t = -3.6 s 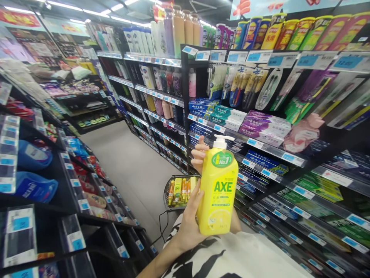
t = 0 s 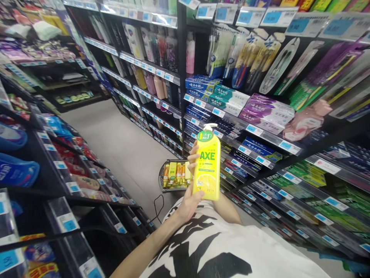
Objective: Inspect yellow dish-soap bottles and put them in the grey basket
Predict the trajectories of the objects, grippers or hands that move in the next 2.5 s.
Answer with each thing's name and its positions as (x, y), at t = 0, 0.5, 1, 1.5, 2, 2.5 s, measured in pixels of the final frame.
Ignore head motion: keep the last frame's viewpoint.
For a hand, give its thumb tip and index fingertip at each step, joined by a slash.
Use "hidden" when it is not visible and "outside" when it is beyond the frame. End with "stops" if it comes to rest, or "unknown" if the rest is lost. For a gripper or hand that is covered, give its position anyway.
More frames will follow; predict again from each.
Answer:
left hand: (204, 191)/(205, 182) (204, 191)/(204, 176) (205, 192)/(206, 176) (206, 192)/(207, 176) (201, 189)/(206, 175) (197, 185)/(206, 177)

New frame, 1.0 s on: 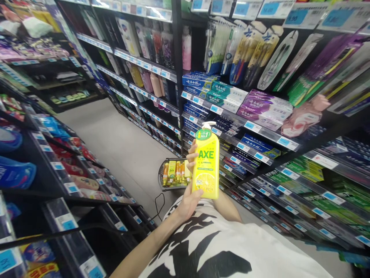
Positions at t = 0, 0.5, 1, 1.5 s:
left hand: (203, 189)/(204, 173) (204, 189)/(205, 174) (199, 187)/(204, 173) (195, 183)/(204, 175)
right hand: (199, 151)/(196, 145) (200, 150)/(197, 143) (214, 148)/(198, 148) (218, 143)/(196, 146)

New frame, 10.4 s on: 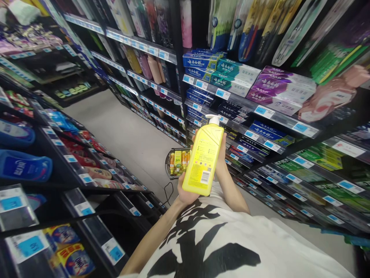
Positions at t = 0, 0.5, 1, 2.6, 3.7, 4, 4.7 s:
yellow AXE dish-soap pump bottle: (203, 158) (203, 159) (200, 154) (203, 157) (208, 166) (208, 167) (210, 171)
left hand: (182, 169)/(207, 166) (182, 168)/(209, 164) (201, 177)/(198, 161) (207, 176)/(200, 162) (216, 187)/(208, 170) (215, 186)/(208, 169) (217, 190)/(210, 175)
right hand: (221, 131)/(201, 138) (221, 131)/(204, 134) (210, 136)/(201, 138) (209, 141)/(203, 139) (206, 149)/(209, 141) (207, 149)/(208, 142) (207, 157)/(211, 145)

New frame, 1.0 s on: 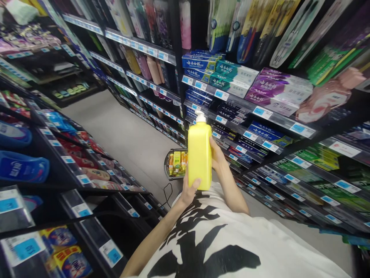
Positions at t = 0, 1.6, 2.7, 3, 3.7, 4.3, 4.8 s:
yellow AXE dish-soap pump bottle: (199, 154) (202, 157) (207, 167) (207, 167) (209, 171) (209, 167) (204, 147)
left hand: (200, 177)/(197, 161) (206, 176)/(199, 162) (215, 187)/(207, 171) (214, 187)/(207, 170) (216, 190)/(210, 175) (214, 187)/(210, 173) (209, 153)/(200, 145)
right hand: (209, 137)/(200, 139) (209, 141)/(203, 139) (205, 149)/(208, 141) (206, 149)/(207, 142) (206, 158)/(210, 146) (204, 169)/(211, 148) (202, 153)/(199, 135)

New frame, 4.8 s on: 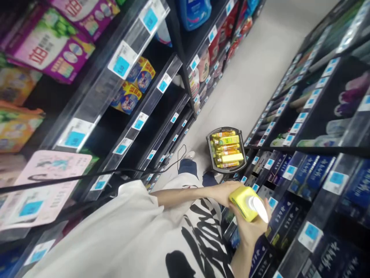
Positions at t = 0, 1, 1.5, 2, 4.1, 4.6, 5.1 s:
yellow AXE dish-soap pump bottle: (245, 202) (185, 148) (194, 150) hidden (158, 124) (152, 122) (170, 125)
left hand: (236, 209)/(247, 192) (184, 155)/(182, 148) (195, 157)/(192, 154) unknown
right hand: (234, 201)/(265, 196) (203, 184)/(201, 186) (206, 184)/(206, 185) (209, 184)/(209, 186) (210, 178)/(209, 180) unknown

